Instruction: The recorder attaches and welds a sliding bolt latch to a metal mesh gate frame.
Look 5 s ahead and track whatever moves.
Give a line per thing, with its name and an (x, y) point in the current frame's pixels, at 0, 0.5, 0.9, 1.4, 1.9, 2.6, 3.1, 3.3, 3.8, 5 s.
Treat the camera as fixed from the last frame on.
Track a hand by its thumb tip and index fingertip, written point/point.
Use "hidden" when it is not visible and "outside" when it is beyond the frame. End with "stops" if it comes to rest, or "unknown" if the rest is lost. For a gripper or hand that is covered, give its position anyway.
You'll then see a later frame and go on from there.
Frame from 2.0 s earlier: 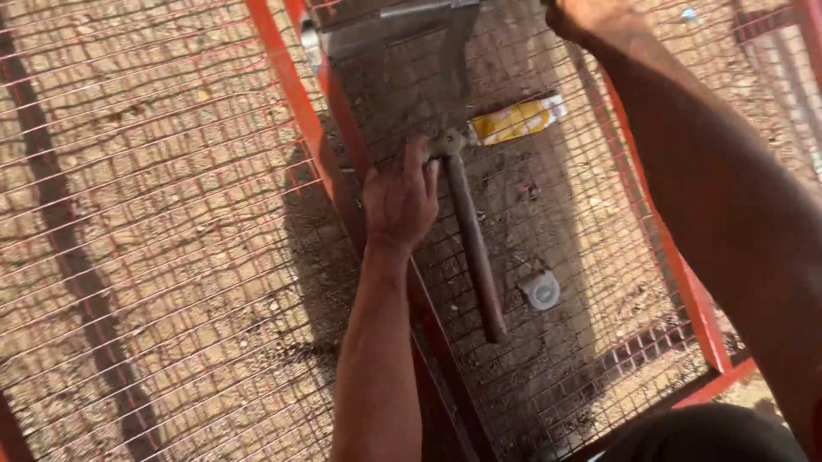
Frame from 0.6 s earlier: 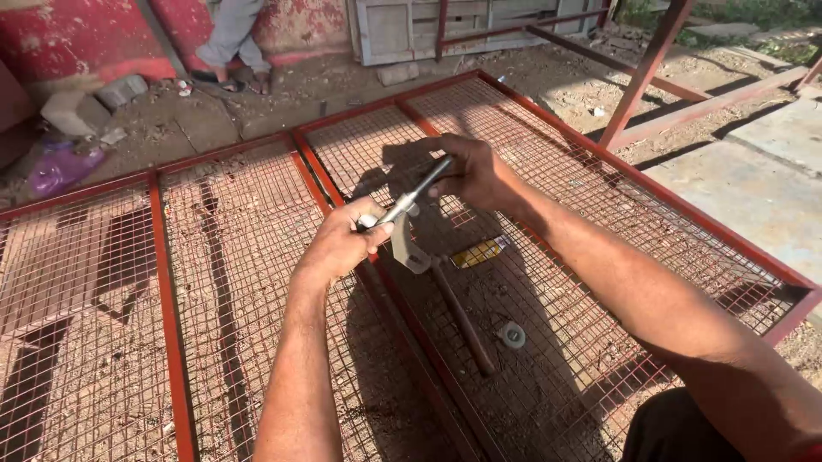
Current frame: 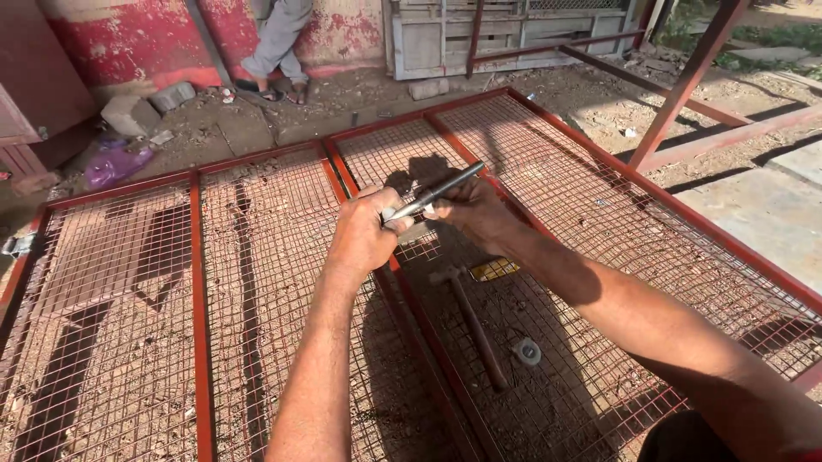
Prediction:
steel sliding bolt with slotted hasp handle: (414, 209) (422, 190) (416, 175) (413, 205) (391, 199) (350, 192) (345, 198) (343, 204) (345, 294) (382, 315)
small metal bolt guide ring: hidden (436, 185) (447, 171) (469, 169) (492, 160) (492, 169) (482, 175) (478, 175) hidden hidden
left hand: (408, 220)/(397, 220) (390, 213)/(403, 190) (396, 194)/(409, 177) (406, 211)/(408, 208) (374, 205)/(381, 203) (343, 205)/(335, 205) (336, 210)/(329, 203) (334, 216)/(324, 212) (340, 296)/(334, 302) (378, 319)/(375, 322)
right hand: (437, 209)/(435, 183) (444, 191)/(445, 165) (453, 178)/(453, 149) (465, 170)/(464, 139) (487, 161)/(493, 133) (487, 178)/(486, 162) (503, 173)/(477, 158) (491, 178)/(470, 168) (472, 239)/(465, 234) (399, 250)/(402, 243)

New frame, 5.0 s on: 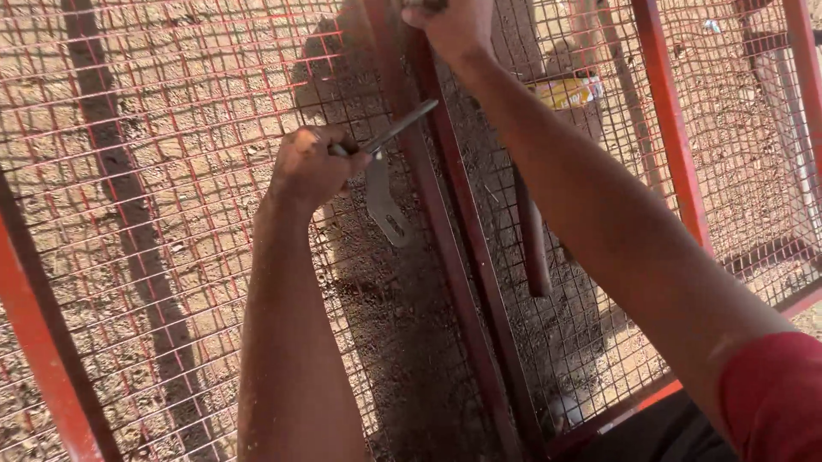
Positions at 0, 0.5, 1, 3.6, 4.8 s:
steel sliding bolt with slotted hasp handle: (375, 150) (370, 151) (360, 157) (360, 152) (362, 163)
left hand: (368, 159)/(359, 158) (360, 158)/(353, 153) (355, 159)/(341, 146) (354, 157)/(344, 152) (365, 183)/(302, 107)

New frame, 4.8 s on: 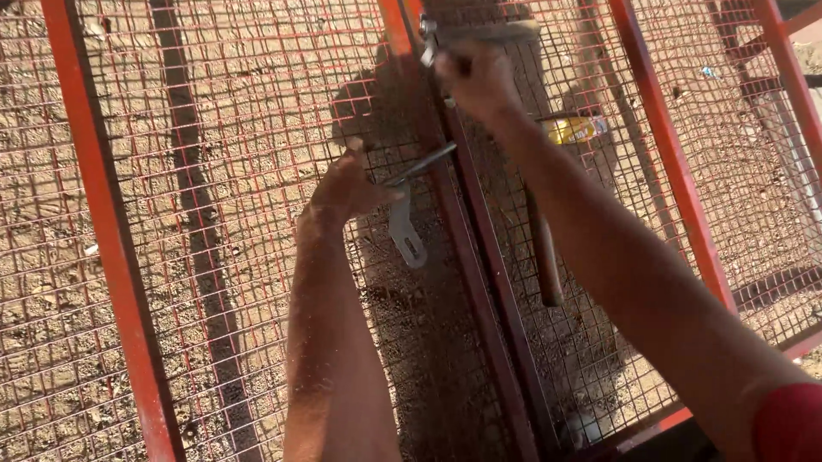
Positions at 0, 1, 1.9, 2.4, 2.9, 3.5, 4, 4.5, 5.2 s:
steel sliding bolt with slotted hasp handle: (398, 184) (397, 181) (398, 182) (398, 181) (400, 185) (400, 187) (398, 189) (394, 188) (391, 114)
small metal bolt guide ring: (430, 56) (448, 97) (465, 100) (475, 102) (468, 125) (468, 141) (469, 138) stops
left hand: (401, 200)/(351, 138) (401, 197)/(345, 138) (401, 194)/(349, 138) (400, 193)/(348, 133) (403, 195)/(362, 143) (397, 199)/(352, 149) (396, 203)/(370, 152) (398, 200)/(369, 153) (391, 128)/(387, 133)
right hand: (437, 65)/(438, 60) (452, 90)/(452, 78) (470, 109)/(446, 46) (481, 88)/(468, 86) (461, 131)/(467, 116) (468, 139)/(466, 121) (469, 140)/(468, 121) (468, 142)/(471, 122) (452, 145)/(453, 125)

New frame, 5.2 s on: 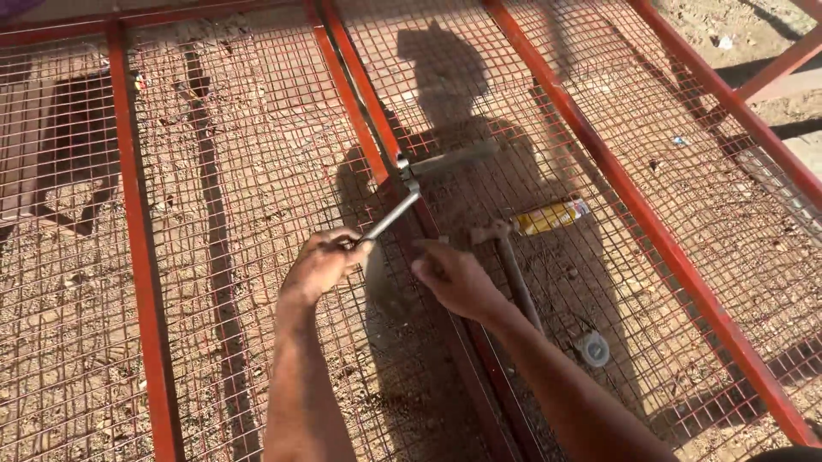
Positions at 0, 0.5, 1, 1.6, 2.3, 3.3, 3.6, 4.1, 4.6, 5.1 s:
steel sliding bolt with slotted hasp handle: (372, 236) (455, 189) (522, 200) (528, 211) (533, 221) (505, 184) (477, 156) (450, 169) (450, 175) (427, 173)
small metal bolt guide ring: (443, 239) (441, 237) (441, 234) (474, 235) (518, 226) (488, 189) (461, 157) (439, 157) (429, 160) (418, 164)
left hand: (373, 248)/(372, 251) (435, 182)/(427, 182) (446, 245)/(443, 227) (477, 240)/(472, 224) (479, 253)/(468, 238) (444, 278)/(414, 250) (441, 273)/(412, 250) (439, 276)/(409, 253) stops
right hand: (425, 254)/(425, 236) (472, 220)/(464, 213) (529, 224)/(523, 212) (532, 244)/(529, 230) (537, 256)/(534, 248) (501, 205)/(492, 201) (476, 174)/(476, 172) (455, 166)/(457, 156) (455, 168)/(455, 162) (433, 174)/(438, 161)

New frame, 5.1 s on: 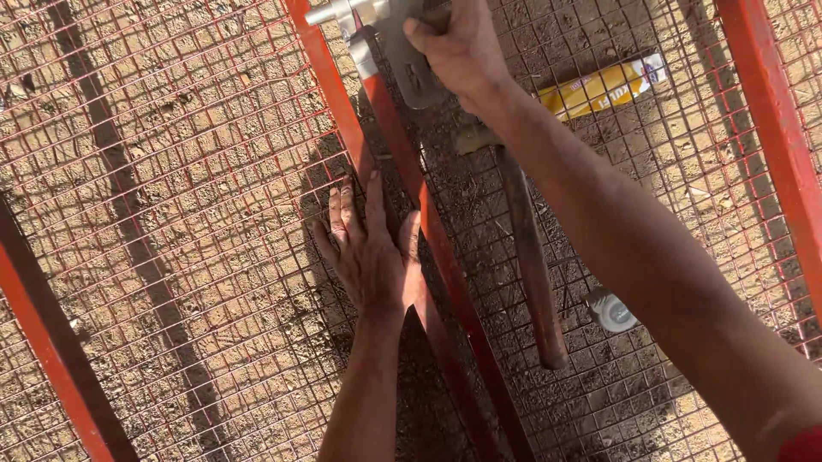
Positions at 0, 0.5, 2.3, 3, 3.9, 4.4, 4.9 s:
steel sliding bolt with slotted hasp handle: (401, 23) (387, 24) (377, 24) outside (528, 161) (512, 155) (440, 162)
small metal bolt guide ring: (380, 6) (363, 13) hidden hidden (495, 160) outside (705, 119)
left hand: (416, 214)/(371, 177) (418, 215)/(373, 177) (419, 220)/(373, 181) (425, 217)/(383, 177) (490, 238)/(507, 270) (419, 268)/(469, 262) (387, 284)/(441, 280)
right hand: (411, 25)/outside (392, 42)/(399, 9) (361, 12)/(367, 10) outside (501, 165)/(508, 128) outside (678, 132)/(693, 109)

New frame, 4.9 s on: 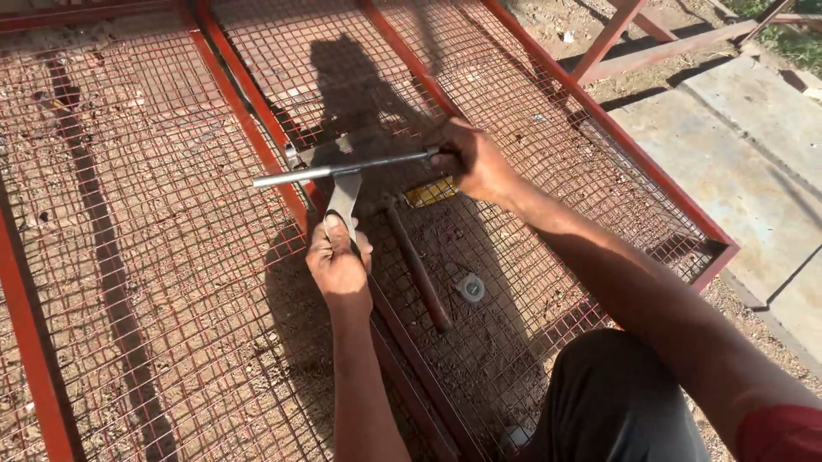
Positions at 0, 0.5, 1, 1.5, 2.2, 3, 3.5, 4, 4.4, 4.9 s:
steel sliding bolt with slotted hasp handle: (347, 173) (395, 201) (374, 133) (348, 144) (328, 144) stops
small metal bolt guide ring: (435, 154) (416, 195) (391, 130) (360, 139) (340, 138) stops
left hand: (331, 218)/(355, 226) (391, 231)/(403, 256) (368, 222)/(359, 214) (364, 220)/(359, 217) (365, 218)/(358, 215) (369, 222)/(357, 211) (370, 215)/(355, 205) stops
right hand: (428, 158)/(432, 153) (425, 202)/(414, 190) (384, 126)/(377, 121) (355, 133)/(350, 135) (333, 136)/(330, 137) (340, 142)/(336, 138) unknown

